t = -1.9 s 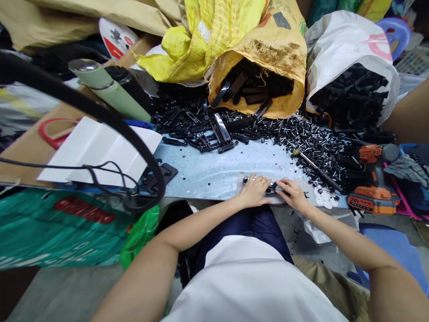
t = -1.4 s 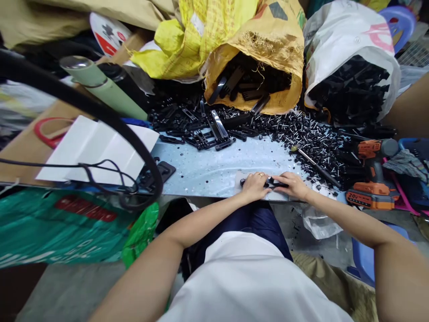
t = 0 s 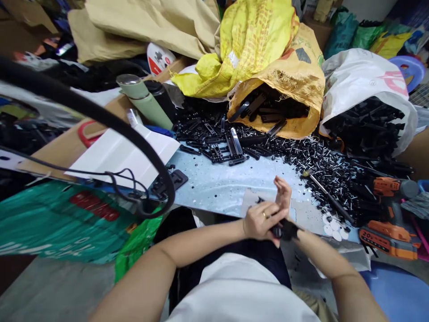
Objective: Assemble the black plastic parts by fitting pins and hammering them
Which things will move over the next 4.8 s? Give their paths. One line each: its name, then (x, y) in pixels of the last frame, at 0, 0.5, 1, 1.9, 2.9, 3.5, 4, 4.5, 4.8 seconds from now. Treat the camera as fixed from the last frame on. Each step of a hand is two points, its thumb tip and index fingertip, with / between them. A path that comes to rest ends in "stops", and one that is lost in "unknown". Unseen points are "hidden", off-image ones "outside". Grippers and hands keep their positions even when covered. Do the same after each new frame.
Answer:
black plastic hinged assembly: (282, 230) (257, 167) stops
black plastic channel piece: hidden hidden (274, 168) (275, 202) (274, 201) (262, 201) stops
short black plastic link: hidden hidden hidden (258, 191) (267, 190) (247, 205) stops
left hand: (276, 238)/(286, 206) (244, 147)/(240, 143) (218, 159)/(214, 156) (261, 194)/(265, 186) (269, 193)/(275, 184) (246, 208)/(246, 194) unknown
right hand: (274, 192)/(273, 179) (275, 130)/(269, 129) (271, 166)/(270, 162) (270, 192)/(263, 180) (273, 196)/(270, 179) (369, 127)/(391, 122) unknown

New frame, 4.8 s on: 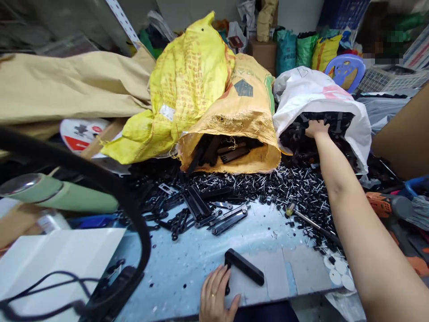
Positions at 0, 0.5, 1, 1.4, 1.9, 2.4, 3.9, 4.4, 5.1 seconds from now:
black plastic channel piece: (245, 267) (245, 267) (248, 269) (235, 303) (245, 271) (243, 275) (250, 276) (250, 276) (250, 265)
short black plastic link: (227, 274) (227, 274) (227, 274) (227, 274) (227, 274) (227, 274) (227, 274) (227, 274) (239, 270)
long black forked plastic arm: hidden hidden (313, 240) (276, 286) (280, 289) (271, 286) (279, 300) (279, 300) (282, 290)
left hand: (235, 291)/(230, 269) (238, 280)/(241, 261) (251, 269)/(254, 258) (248, 286)/(249, 275) (255, 272)/(258, 258) (264, 289)/(256, 261) (256, 213)/(262, 210) (219, 264)/(227, 258) (231, 260)/(236, 250)
right hand: (299, 129)/(308, 123) (302, 172)/(306, 163) (289, 253)/(298, 242) (264, 316)/(262, 306) (280, 293)/(280, 277) (268, 283)/(273, 272) (277, 216)/(275, 213) (270, 268)/(272, 265) (271, 277)/(266, 264)

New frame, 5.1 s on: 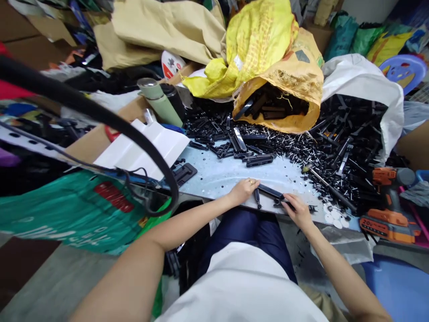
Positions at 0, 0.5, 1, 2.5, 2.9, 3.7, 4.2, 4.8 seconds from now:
black plastic channel piece: (270, 191) (273, 195) (268, 192) (265, 191) (265, 191) (266, 205) (271, 229) (269, 170)
short black plastic link: (257, 198) (255, 191) (253, 190) (251, 189) (252, 190) hidden hidden hidden
long black forked plastic arm: (292, 207) (292, 203) (295, 197) (291, 197) (291, 196) (286, 209) (284, 234) hidden
small hammer with yellow head and black grip: (329, 187) (329, 187) (329, 188) (320, 195) (324, 187) (329, 186) stops
left hand: (255, 187)/(259, 185) (279, 208)/(277, 195) (277, 202)/(276, 190) (274, 210)/(272, 189) (274, 210)/(274, 190) (272, 200)/(263, 200) unknown
right hand: (283, 204)/(281, 196) (284, 207)/(280, 195) (311, 185)/(312, 183) (308, 196)/(308, 204) (320, 184)/(321, 194) (289, 211)/(293, 209) (272, 199)/(254, 195) (259, 145)/(258, 139)

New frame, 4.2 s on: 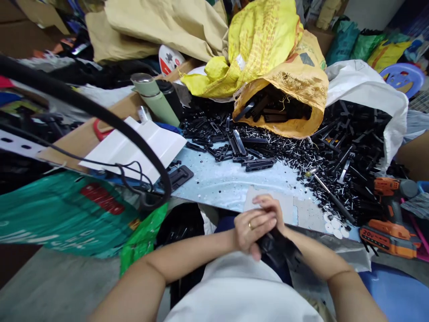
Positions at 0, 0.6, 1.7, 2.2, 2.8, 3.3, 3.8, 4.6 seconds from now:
black plastic channel piece: (271, 243) (268, 175) (264, 175) stops
black plastic channel piece: hidden (253, 141) (267, 197) (273, 189) (271, 202) (263, 197) (261, 200) (264, 203)
short black plastic link: hidden hidden (257, 188) (265, 188) (258, 196) (243, 194) (241, 196) (245, 198)
long black forked plastic arm: hidden hidden hidden hidden hidden (317, 161) (278, 210) (284, 209)
right hand: (273, 209)/(253, 203) (258, 148)/(258, 142) (271, 202)/(269, 193) (271, 195)/(267, 179) (287, 181)/(286, 172) (315, 172)/(314, 169) (278, 213)/(280, 209) (283, 211)/(284, 207)

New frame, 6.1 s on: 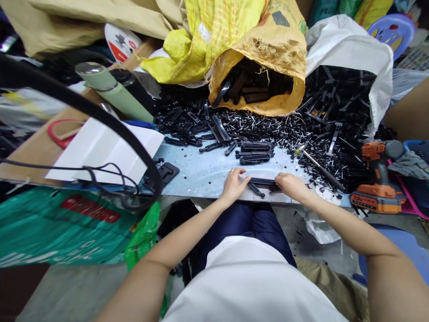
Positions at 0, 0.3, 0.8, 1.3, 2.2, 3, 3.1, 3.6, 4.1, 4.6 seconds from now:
black plastic channel piece: (261, 182) (268, 182) (279, 239) (265, 175) (254, 166) stops
long black forked plastic arm: (280, 189) (286, 187) (300, 247) hidden hidden hidden hidden hidden hidden hidden
black plastic channel piece: hidden hidden hidden hidden (255, 183) (265, 184) (268, 185) (266, 180) (263, 186) (257, 185)
short black plastic link: hidden hidden hidden hidden hidden (246, 175) (252, 181) (256, 179) (250, 186) (237, 184)
left hand: (250, 178)/(248, 173) (272, 190)/(269, 180) (262, 240)/(282, 232) (264, 181)/(267, 173) (196, 114)/(203, 116) (253, 180)/(252, 169) (258, 184)/(260, 176) (258, 182)/(262, 169) (253, 187)/(253, 171) (258, 187)/(262, 179)
right hand: (279, 182)/(277, 185) (281, 189)/(286, 184) (288, 217)/(267, 218) (263, 121)/(262, 117) (272, 198)/(266, 202) (265, 170)/(261, 165) (265, 172)/(261, 166) (265, 184)/(261, 166) (287, 155)/(287, 149) (312, 150)/(314, 144)

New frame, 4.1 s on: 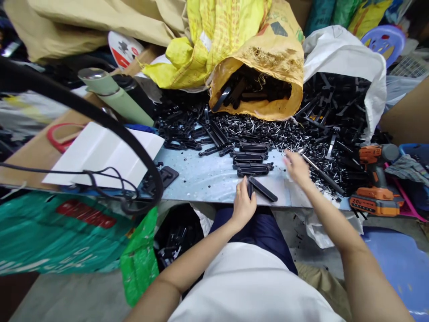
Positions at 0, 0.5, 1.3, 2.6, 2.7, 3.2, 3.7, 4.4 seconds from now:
black plastic channel piece: (263, 189) (256, 188) (254, 189) (278, 179) (278, 179) (278, 179) (275, 179) (271, 187)
short black plastic link: (249, 189) (236, 187) (236, 187) (269, 188) (269, 188) (269, 188) (267, 186) (263, 197)
long black forked plastic arm: hidden (314, 144) (272, 199) (296, 188) (296, 188) (296, 188) (296, 188) (290, 195)
left hand: (253, 190)/(252, 174) (257, 190)/(261, 182) (268, 208)/(263, 189) unknown
right hand: (286, 158)/(285, 152) (310, 153)/(312, 146) (269, 202)/(272, 199) (310, 155)/(308, 152) (310, 153)/(307, 150) (291, 176)/(290, 178) (290, 179)/(286, 181) (283, 196)/(281, 187)

